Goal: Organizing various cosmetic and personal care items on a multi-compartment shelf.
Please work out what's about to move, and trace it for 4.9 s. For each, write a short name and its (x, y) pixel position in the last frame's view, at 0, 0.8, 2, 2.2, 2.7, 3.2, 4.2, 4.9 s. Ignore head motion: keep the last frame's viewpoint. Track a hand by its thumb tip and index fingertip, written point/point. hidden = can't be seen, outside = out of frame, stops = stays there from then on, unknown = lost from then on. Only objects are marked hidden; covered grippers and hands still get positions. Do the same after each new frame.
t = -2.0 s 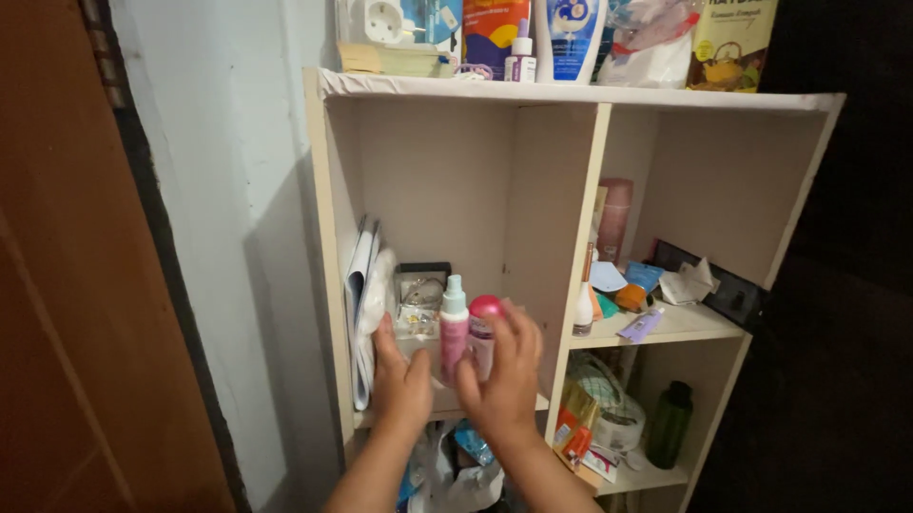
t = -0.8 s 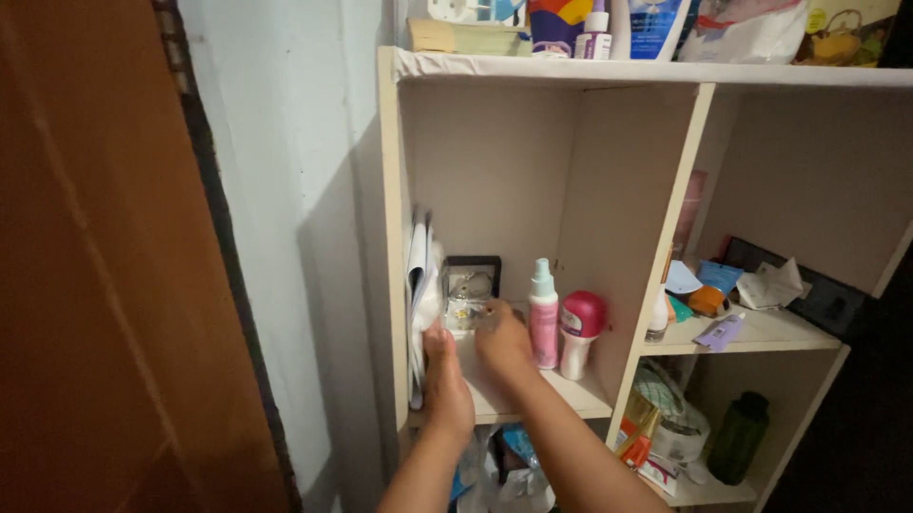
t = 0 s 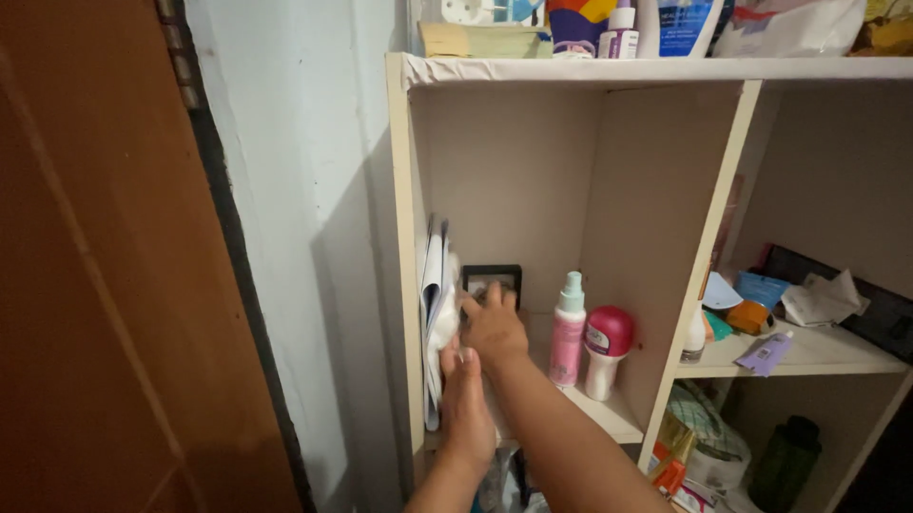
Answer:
folded white papers with plastic sleeve: (438, 313) (436, 315) (437, 316) (436, 314) (441, 310) (439, 306) (427, 311) (459, 350)
black square display frame: (492, 284) (546, 283) stops
left hand: (462, 349)/(464, 322) (467, 348)/(459, 323) (471, 350)/(461, 323) (469, 347)/(462, 324) (474, 349)/(466, 322) (473, 348)/(467, 326) (469, 355)/(458, 331) (626, 446)/(634, 426)
right hand: (464, 329)/(461, 295) (477, 338)/(481, 329) (497, 335)/(507, 331) (484, 344)/(489, 339) (489, 357)/(498, 348) (503, 357)/(511, 348) (661, 475)/(665, 470) (721, 467)/(722, 451)

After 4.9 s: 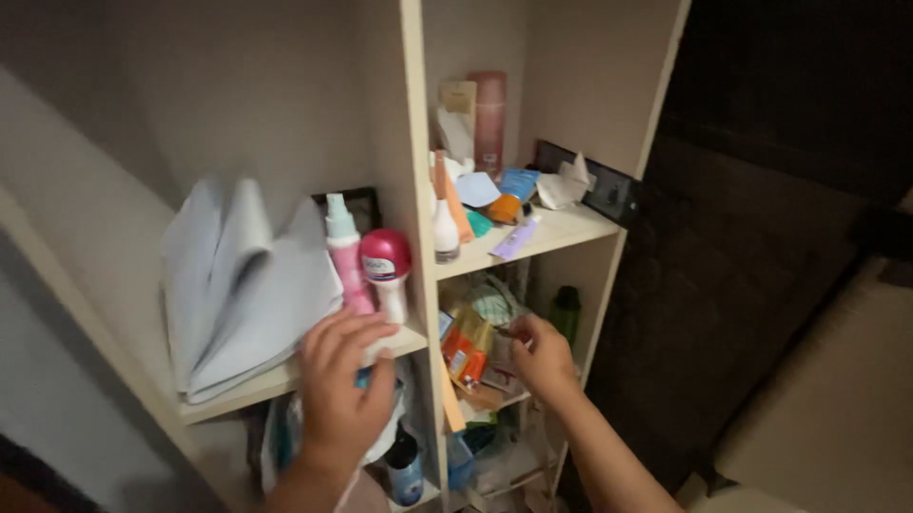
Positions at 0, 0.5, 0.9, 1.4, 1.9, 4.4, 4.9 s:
white cream jar with silver lid: hidden hidden hidden hidden (516, 318) (485, 368) (492, 342)
orange and yellow sachet strip: (468, 346) (469, 324) hidden hidden hidden hidden hidden
left hand: (381, 352)/(385, 332) (519, 384)/(522, 358) (488, 352)/(489, 330) (467, 327)/(473, 296) (472, 334)/(472, 299) (449, 375)/(488, 353) (448, 338)/(492, 322)
right hand: (516, 342)/(517, 328) (509, 334)/(523, 313) (517, 299)/(509, 283) (495, 343)/(499, 302) (514, 355)/(507, 297) (512, 271)/(546, 244) (518, 291)/(553, 256)

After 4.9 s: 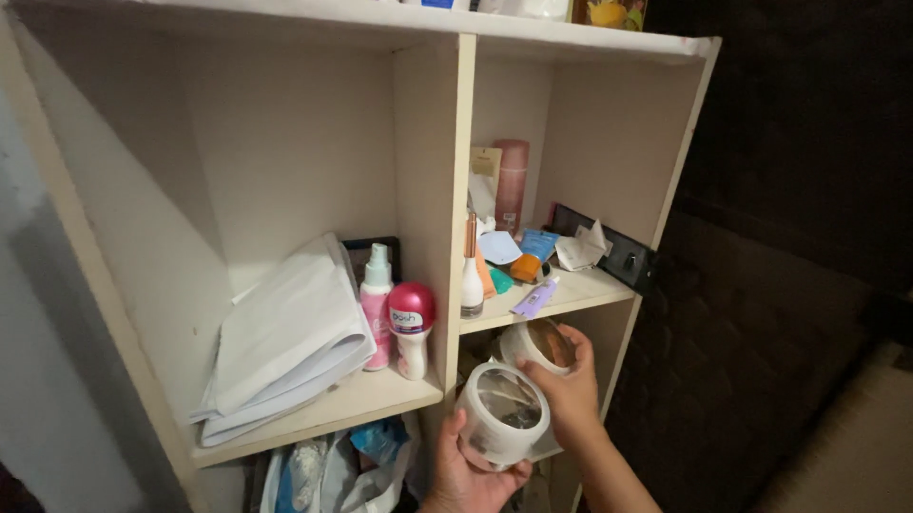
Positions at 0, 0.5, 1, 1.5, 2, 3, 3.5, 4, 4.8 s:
folded white papers with plastic sleeve: (285, 342) (285, 342) (285, 342) (285, 342) (285, 342) (285, 342) (300, 338) (239, 319) (208, 313)
white cream jar with silver lid: (502, 416) (511, 417) (501, 407) (499, 385) (522, 448) (414, 450) (421, 443) (393, 456) (279, 326)
white cream jar with gold lid: (538, 349) (538, 347) (548, 349) (596, 357) (553, 384) (464, 360) (466, 374) (422, 382) (283, 279)
left hand: (453, 407)/(496, 392) (463, 412)/(505, 398) (458, 401)/(491, 391) (467, 381)/(486, 377) (487, 420)/(531, 406) (379, 409)/(448, 397) (387, 378)/(406, 367) (314, 365)/(274, 304) (229, 374)/(221, 324)
right hand: (524, 361)/(558, 327) (528, 366)/(551, 326) (551, 361)/(567, 323) (618, 363)/(611, 342) (538, 434)/(591, 359) (421, 452)/(525, 324) (417, 459)/(531, 340) (378, 477)/(483, 344) (257, 331)/(322, 249)

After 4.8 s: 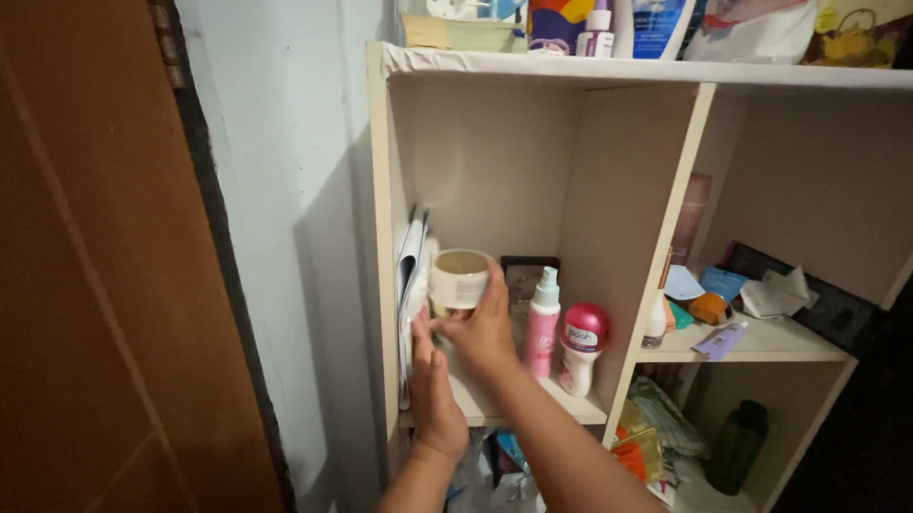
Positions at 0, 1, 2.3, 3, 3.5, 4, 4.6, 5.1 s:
white cream jar with gold lid: (461, 279) (470, 263) (467, 262) (467, 261) (463, 263) stops
left hand: (434, 352)/(418, 310) (439, 353)/(418, 317) (499, 381)/(469, 324) (499, 389)/(488, 361) (496, 380)/(487, 369) (478, 365)/(469, 353) (490, 354)/(473, 343) (484, 353)/(466, 348)
right hand: (435, 320)/(496, 257) (454, 302)/(500, 264) (456, 318)/(499, 271) (460, 319)/(503, 271) (450, 336)/(488, 279) (455, 350)/(479, 284) (464, 348)/(455, 338) (458, 353)/(449, 349)

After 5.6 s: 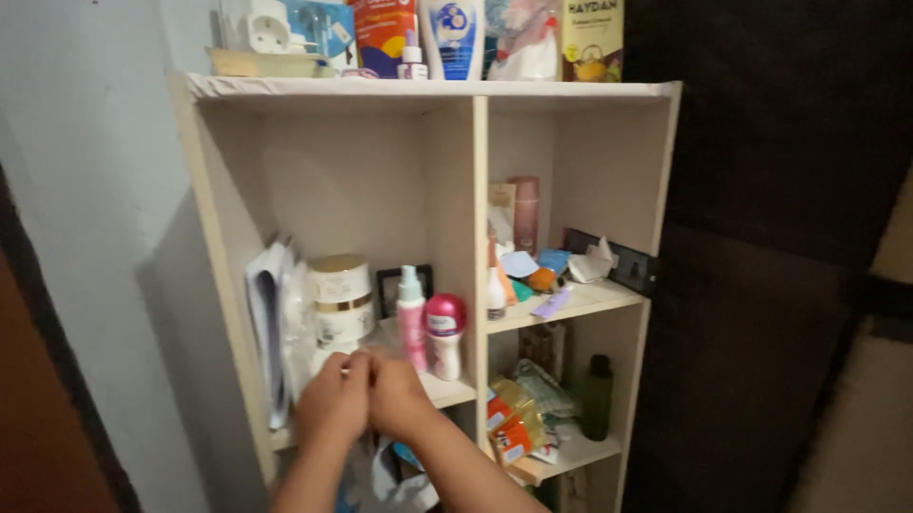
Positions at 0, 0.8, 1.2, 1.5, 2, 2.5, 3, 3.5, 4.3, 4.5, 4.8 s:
blue tube with orange cap: (549, 268) (549, 268) (549, 268) (549, 268) (512, 254) (518, 242) (527, 223) (557, 259) (385, 386) (373, 392) (375, 399)
pale blue and white sachet: (519, 264) (519, 264) (519, 264) (519, 264) (501, 245) (506, 237) (519, 218) (589, 216) (394, 357) (383, 366) (389, 372)
left hand: (361, 355)/(354, 366) (354, 359)/(334, 375) (352, 357)/(333, 375) (353, 354)/(337, 360) (498, 353)/(491, 332) (547, 331)/(548, 304) (544, 328)/(548, 288) (570, 324)/(530, 284) (418, 408)/(365, 358) (403, 416)/(345, 368) (402, 424)/(357, 373)
right hand: (353, 379)/(354, 356) (589, 315)/(578, 296) (579, 312)/(561, 292) (568, 269)/(543, 252) (521, 266)/(491, 248) (518, 255)/(506, 232) (532, 237)/(532, 220) (609, 239)/(594, 229) (430, 384)/(417, 340) (410, 394)/(401, 354) (414, 373)/(406, 366)

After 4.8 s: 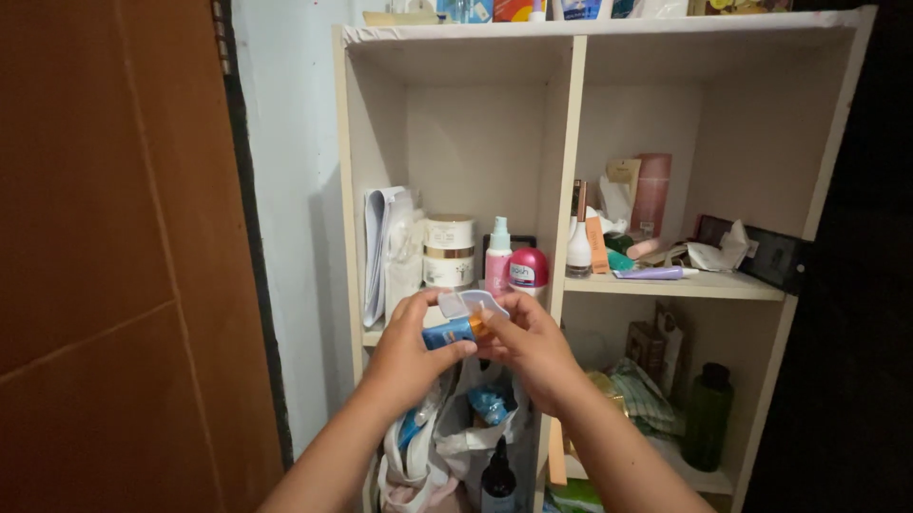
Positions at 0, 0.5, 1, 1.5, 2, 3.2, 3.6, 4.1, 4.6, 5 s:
blue tube with orange cap: (456, 331) (466, 311) (439, 281) (433, 281) (444, 282) stops
pale blue and white sachet: (469, 305) (492, 308) (524, 340) (555, 336) (654, 236) hidden hidden hidden hidden hidden
white nail polish bottles with copper caps: (579, 241) (579, 241) (579, 241) (579, 241) (579, 241) (579, 241) (569, 232) (575, 228) (585, 213) (587, 198)
left hand: (468, 348)/(443, 296) (469, 321)/(428, 283) (447, 294)/(431, 259) (448, 294)/(414, 254) (468, 292)/(420, 256) (465, 292)/(417, 263) (462, 298)/(418, 266) stops
right hand: (489, 310)/(486, 307) (494, 328)/(497, 323) (531, 356)/(515, 337) (565, 347)/(575, 340) (650, 226)/(659, 220) (584, 237)/(593, 188) (561, 233)/(565, 225) (558, 220)/(571, 233) (568, 203)/(575, 218) (578, 187)/(581, 203)

